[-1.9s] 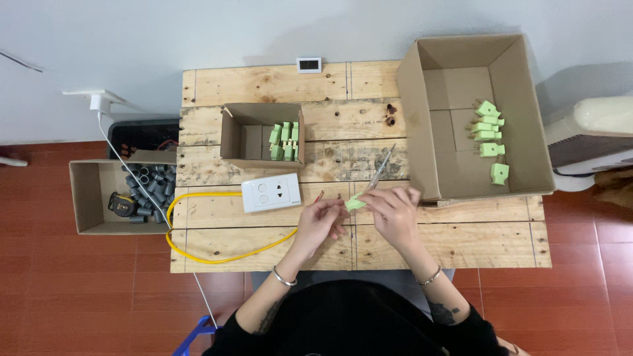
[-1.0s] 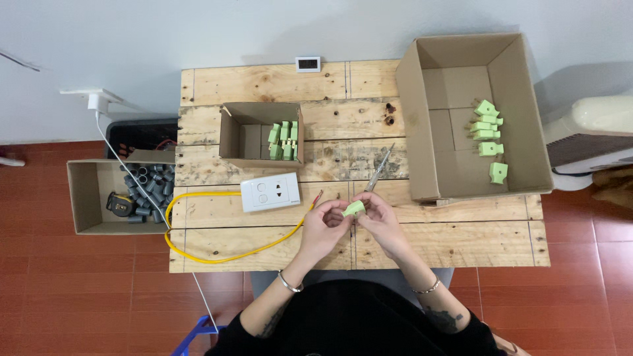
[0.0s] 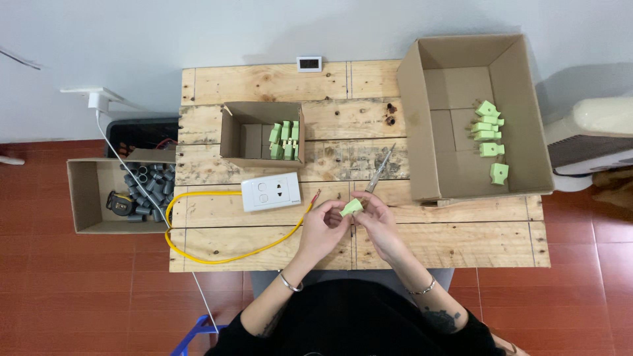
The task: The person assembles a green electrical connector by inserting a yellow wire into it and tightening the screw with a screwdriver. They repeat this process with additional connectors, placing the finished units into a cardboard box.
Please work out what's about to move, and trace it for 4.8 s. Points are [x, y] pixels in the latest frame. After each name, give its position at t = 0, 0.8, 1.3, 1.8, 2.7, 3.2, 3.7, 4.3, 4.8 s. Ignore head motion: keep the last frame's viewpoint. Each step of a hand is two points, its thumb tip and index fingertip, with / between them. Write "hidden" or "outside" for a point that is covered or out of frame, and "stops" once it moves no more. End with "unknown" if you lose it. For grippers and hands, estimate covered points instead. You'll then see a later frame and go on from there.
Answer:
clear-handled screwdriver: [381, 169] [381, 169] [381, 169] [392, 199] [372, 211] [362, 220] [366, 228] [371, 228] [372, 228]
right hand: [354, 214]/[353, 192] [353, 216]/[349, 198] [383, 199]/[362, 185] [394, 194]/[384, 194] [375, 215]/[377, 206] [367, 226]/[364, 221] [377, 234]/[372, 234] stops

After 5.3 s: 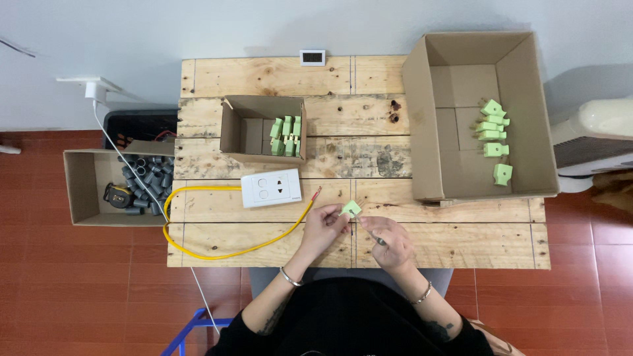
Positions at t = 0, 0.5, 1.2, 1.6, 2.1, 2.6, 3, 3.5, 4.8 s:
light green electrical plug: [351, 210] [349, 207] [348, 201] [348, 199] [346, 206] [337, 204] [336, 196] stops
clear-handled screwdriver: [369, 229] [374, 188] [377, 174] stops
left hand: [349, 217]/[350, 209] [348, 215]/[348, 208] [343, 210]/[347, 204] [343, 208]/[346, 200] [348, 216]/[346, 209] [336, 205]/[332, 204] [336, 203]/[331, 203] [337, 205]/[329, 205] [340, 208]/[332, 208]
right hand: [376, 232]/[372, 234] [368, 207]/[366, 209] [362, 206]/[354, 197] [360, 198]/[356, 184] [358, 204]/[344, 199] [352, 198]/[352, 192] [342, 206]/[344, 200] [345, 206]/[343, 201] [348, 200]/[343, 198]

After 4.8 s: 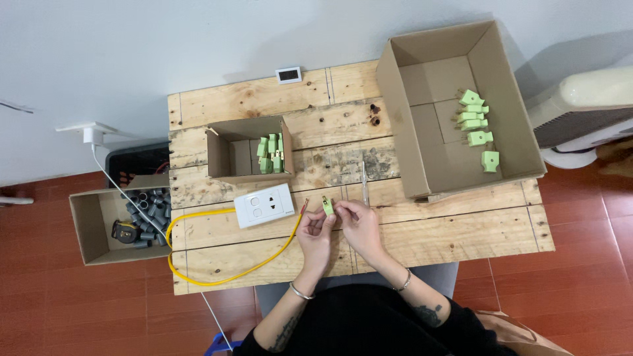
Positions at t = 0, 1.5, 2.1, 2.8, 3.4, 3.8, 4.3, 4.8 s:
light green electrical plug: [327, 207] [329, 206] [330, 206] [335, 210] [341, 209] [343, 211] [340, 208] [337, 207]
left hand: [333, 216]/[325, 217] [335, 214]/[326, 215] [335, 215]/[327, 215] [342, 216]/[332, 218] [346, 216]/[339, 218] [347, 218]/[343, 220] [344, 215]/[338, 218] [342, 213]/[336, 216]
right hand: [339, 207]/[334, 206] [341, 207]/[334, 206] [345, 208]/[337, 209] [343, 209]/[337, 204] [344, 212]/[340, 207] [343, 224]/[340, 205] [341, 219]/[338, 204] [342, 215]/[338, 205]

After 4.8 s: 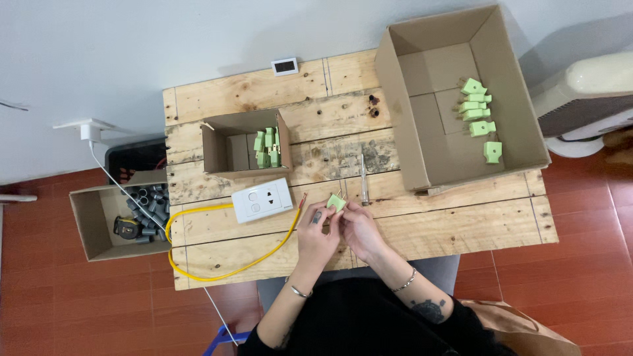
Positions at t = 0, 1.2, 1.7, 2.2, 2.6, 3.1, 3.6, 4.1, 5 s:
light green electrical plug: [335, 203] [318, 203] [317, 207] [328, 212] stops
left hand: [340, 209]/[334, 213] [315, 207]/[313, 205] [308, 209]/[315, 207] [321, 214]/[327, 214] [326, 214]/[329, 214] [327, 214]/[329, 215] [327, 213]/[330, 214] [331, 216]/[332, 219] [332, 213]/[330, 219]
right hand: [341, 210]/[337, 200] [335, 215]/[333, 216] [339, 215]/[340, 210] [334, 217]/[330, 212] [339, 214]/[323, 199] [341, 218]/[325, 206] [339, 223]/[327, 203] [343, 216]/[339, 216] [340, 217]/[341, 218]

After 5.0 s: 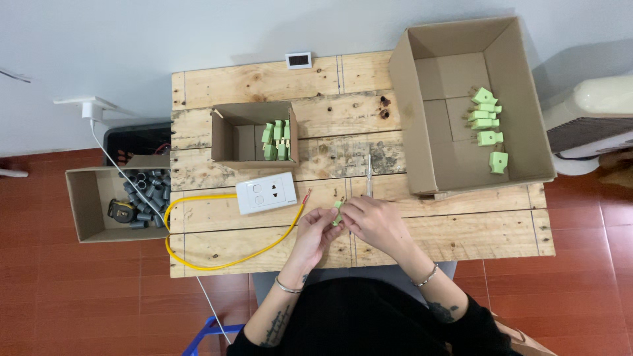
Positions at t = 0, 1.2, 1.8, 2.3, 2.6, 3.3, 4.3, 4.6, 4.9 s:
light green electrical plug: [337, 212] [329, 203] [322, 197] [322, 200] [323, 202] [334, 207] stops
left hand: [336, 210]/[334, 216] [330, 211]/[327, 209] [321, 204]/[317, 203] [315, 201]/[318, 203] [315, 202]/[318, 205] [328, 207]/[332, 209] stops
right hand: [346, 214]/[347, 215] [349, 211]/[345, 207] [350, 209]/[345, 206] [335, 218]/[339, 213] [344, 211]/[343, 207] [343, 207]/[331, 193] [346, 208]/[330, 187] [347, 210]/[341, 208] [348, 213]/[345, 214]

